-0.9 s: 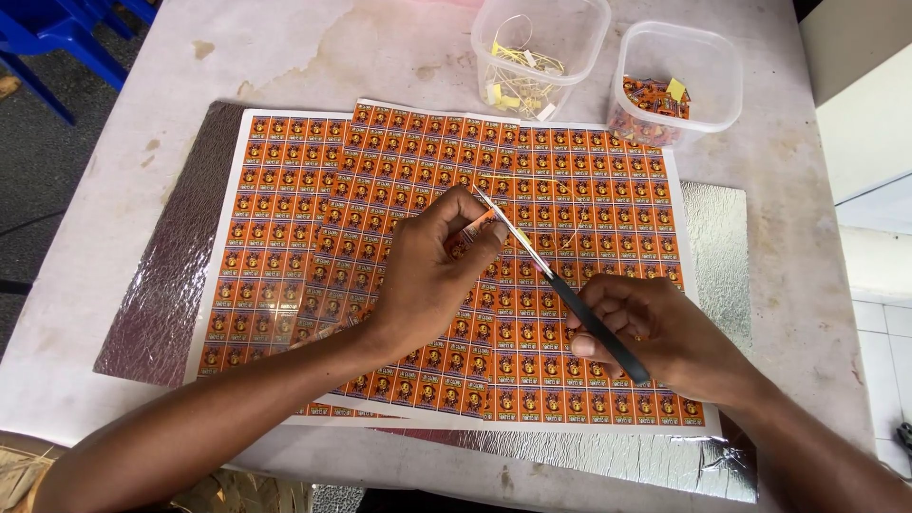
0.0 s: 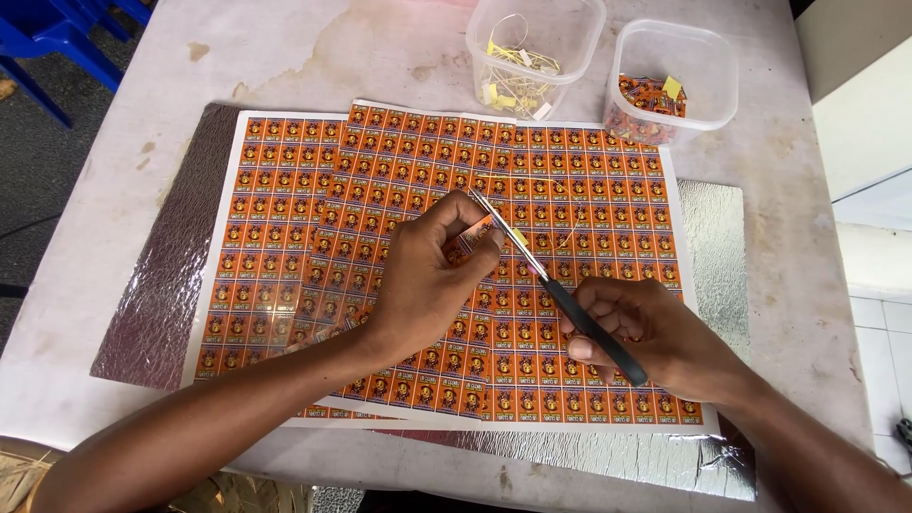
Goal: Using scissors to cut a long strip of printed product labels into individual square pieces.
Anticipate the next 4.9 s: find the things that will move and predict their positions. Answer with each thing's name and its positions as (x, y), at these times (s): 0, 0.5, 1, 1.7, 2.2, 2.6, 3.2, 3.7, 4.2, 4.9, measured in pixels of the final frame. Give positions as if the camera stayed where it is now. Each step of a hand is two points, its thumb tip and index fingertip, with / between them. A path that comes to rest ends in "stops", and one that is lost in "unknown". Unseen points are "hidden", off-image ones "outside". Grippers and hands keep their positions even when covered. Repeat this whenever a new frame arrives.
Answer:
left hand: (502, 234)/(483, 252) (501, 235)/(482, 256) (500, 231)/(478, 252) (496, 238)/(495, 249) (493, 233)/(492, 245) (499, 239)/(499, 250) (502, 243)/(499, 256) stops

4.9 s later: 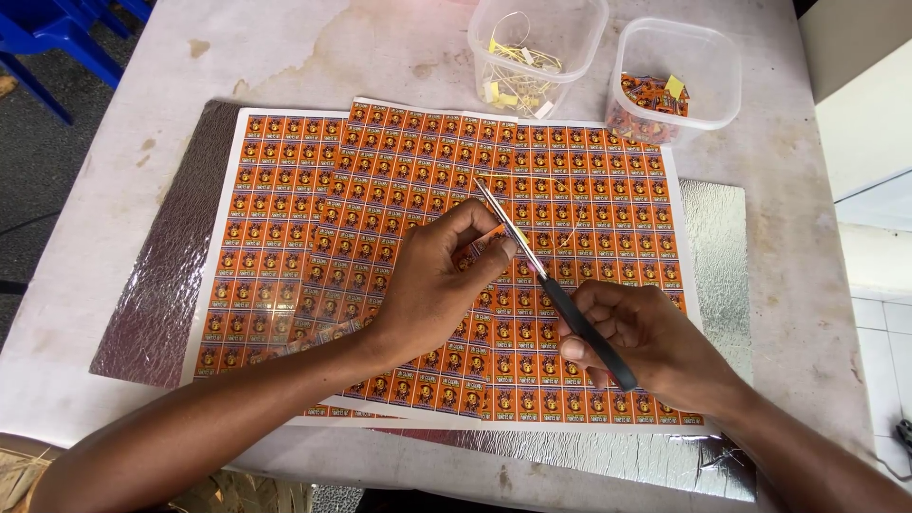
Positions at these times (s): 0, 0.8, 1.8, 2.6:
black-handled scissors: (550, 286) (550, 289) (583, 265) (655, 215)
short strip of orange labels: (487, 238) (489, 244) (488, 214) (568, 293)
left hand: (507, 242)/(505, 257) (511, 242)/(504, 268) (474, 213)/(474, 240) (553, 311)/(534, 318)
right hand: (559, 347)/(558, 347) (553, 353)/(552, 342) (595, 334)/(570, 305) (597, 298)/(618, 269)

